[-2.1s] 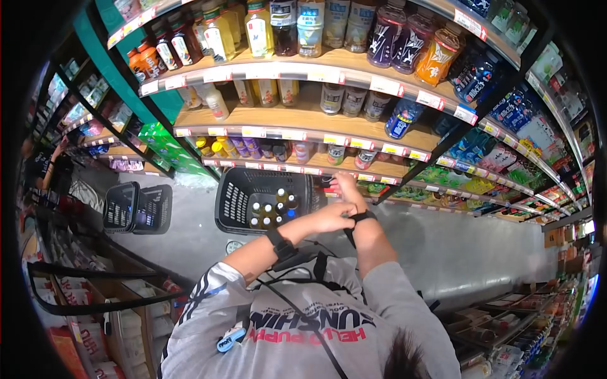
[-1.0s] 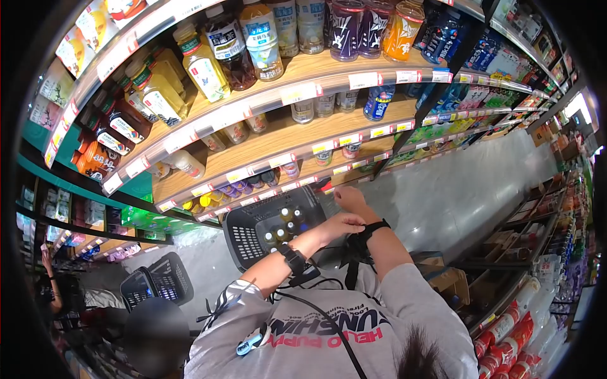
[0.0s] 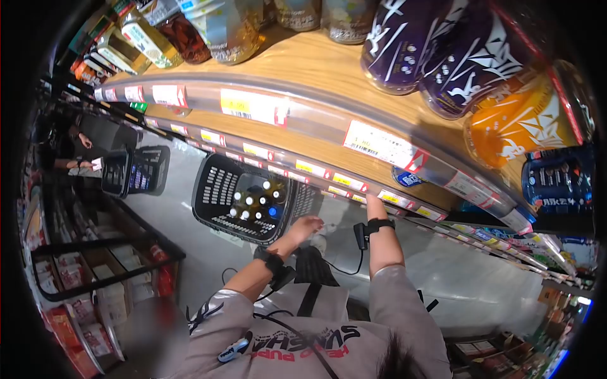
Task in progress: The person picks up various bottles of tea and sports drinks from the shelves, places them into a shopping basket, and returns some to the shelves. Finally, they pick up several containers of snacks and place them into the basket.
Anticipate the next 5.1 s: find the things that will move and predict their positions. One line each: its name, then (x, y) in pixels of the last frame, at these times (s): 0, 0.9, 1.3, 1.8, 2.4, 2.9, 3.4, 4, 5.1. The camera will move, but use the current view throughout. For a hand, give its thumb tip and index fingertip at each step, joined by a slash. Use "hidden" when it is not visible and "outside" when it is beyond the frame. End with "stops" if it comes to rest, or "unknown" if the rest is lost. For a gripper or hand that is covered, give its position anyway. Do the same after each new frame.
red-label iced tea bottle: hidden (355, 213) (273, 221) (216, 197) (230, 204) stops
green-label iced tea bottle: (325, 167) (325, 167) (325, 167) (325, 167) (325, 167) (325, 167) (325, 167) (320, 172) (242, 194)
left hand: (318, 222)/(323, 223) (318, 222)/(319, 220) (282, 217)/(286, 215) (206, 216)/(203, 210) (206, 220)/(193, 215) (211, 207)/(205, 198) (283, 210)/(284, 205) (285, 217)/(286, 215) (234, 202)/(237, 204)
right hand: (364, 177)/(374, 173) (361, 224)/(366, 213) (275, 232)/(279, 214) (214, 199)/(222, 192) (221, 210)/(231, 201) (230, 212)/(231, 211) (333, 182)/(343, 177) (320, 170)/(336, 167) (236, 190)/(250, 183)

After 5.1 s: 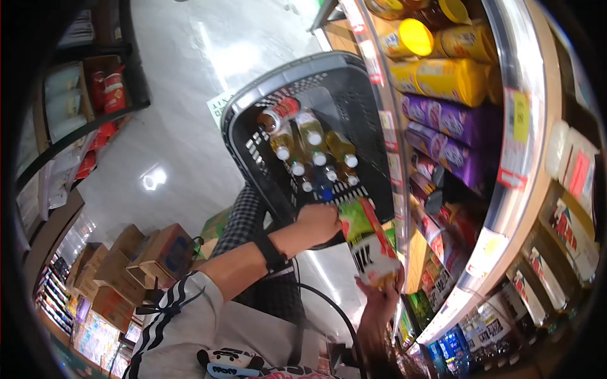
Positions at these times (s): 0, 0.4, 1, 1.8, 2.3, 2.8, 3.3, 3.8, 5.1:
green-label iced tea bottle: (369, 244) (322, 117) (309, 100) stops
pink and white drink bottle: (436, 237) (436, 237) (436, 237) (436, 237) (438, 251) (408, 275) (352, 182) (332, 132) (330, 133)
left hand: (340, 222)/(333, 215) (295, 144)/(295, 134) (284, 147)/(286, 138) (367, 254)/(368, 244) (362, 262)/(363, 252) (364, 260)/(368, 247) (317, 196)/(318, 184) (273, 173)/(276, 161) (310, 181)/(311, 170)
right hand: (390, 281)/(400, 263) (322, 124)/(341, 121) (287, 114)/(309, 104) (406, 256)/(408, 251) (445, 265)/(464, 266) (405, 279)/(430, 282) (346, 189)/(373, 182) (328, 140)/(342, 130) (406, 215)/(413, 216)

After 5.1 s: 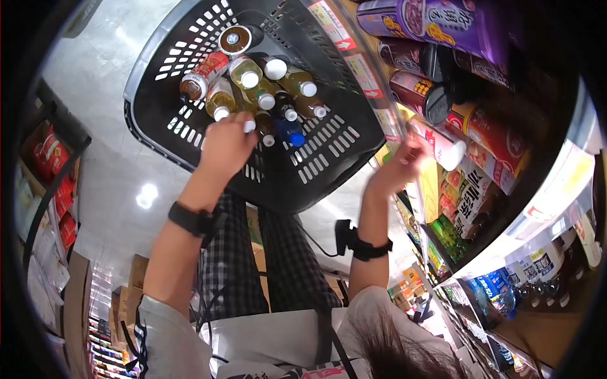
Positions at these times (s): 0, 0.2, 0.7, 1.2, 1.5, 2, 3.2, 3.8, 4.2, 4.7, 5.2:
pink and white drink bottle: (438, 144) (437, 141) (422, 159) (287, 79) (284, 59) (288, 64) (274, 51) stops
maroon porridge cup with black lid: (419, 96) (419, 96) (419, 96) (419, 96) (419, 96) (419, 96) (419, 96) (419, 96) (424, 95) (300, 120) (228, 89)
left hand: (250, 134)/(247, 120) (309, 163)/(306, 150) (297, 178)/(295, 164) (209, 146)/(209, 134) (218, 147)/(218, 136) (217, 145)/(217, 134) (216, 146)/(219, 133) (352, 109)/(356, 96) (399, 130)/(411, 89) (285, 138)/(279, 101) (212, 122)/(208, 110)
right hand: (401, 134)/(411, 134) (441, 153)/(462, 169) (406, 157)/(454, 171) (281, 73)/(308, 59) (278, 68)/(298, 53) (288, 69)/(310, 54) (266, 59)/(287, 48) (413, 123)/(418, 128) (416, 95)/(454, 100) (292, 130)/(323, 104) (222, 94)/(247, 85)

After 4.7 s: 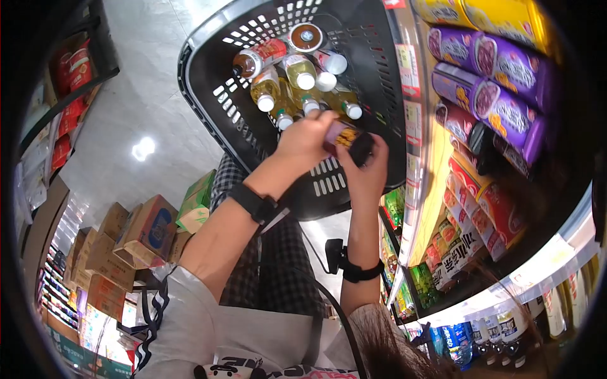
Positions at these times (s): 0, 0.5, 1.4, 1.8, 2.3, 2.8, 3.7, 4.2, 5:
maroon porridge cup with black lid: (348, 140) (284, 82) (288, 47) stops
maroon porridge cup with black lid: (462, 127) (462, 127) (462, 127) (467, 130) (375, 155) (287, 70) (287, 76) stops
purple porridge can: (507, 117) (507, 117) (507, 117) (507, 117) (507, 117) (507, 117) (507, 117) (517, 124) (308, 107)
left hand: (330, 152)/(338, 117) (264, 108)/(263, 94) (322, 133)/(323, 119) (353, 178)/(354, 165) (332, 159)/(328, 144) (282, 102)/(283, 93) (287, 99)/(290, 89) (428, 137)/(441, 104) (293, 129)/(275, 93)
right hand: (341, 148)/(373, 135) (279, 84)/(302, 85) (410, 136)/(418, 137) (462, 117)/(490, 146) (373, 161)/(406, 159) (294, 63)/(299, 73) (299, 80)/(297, 77) (502, 125)/(536, 159) (306, 103)/(334, 110)

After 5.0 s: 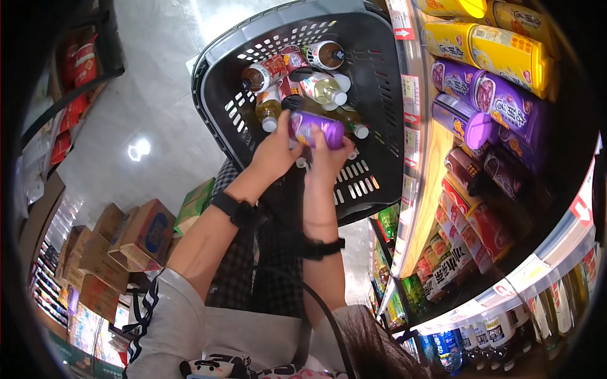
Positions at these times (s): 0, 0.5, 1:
purple porridge can: (317, 130) (291, 87) (297, 77)
left hand: (301, 149)/(285, 113) (275, 123)/(265, 99) (314, 116)/(313, 95)
right hand: (316, 126)/(339, 133) (295, 86)/(301, 98) (398, 100)/(410, 98)

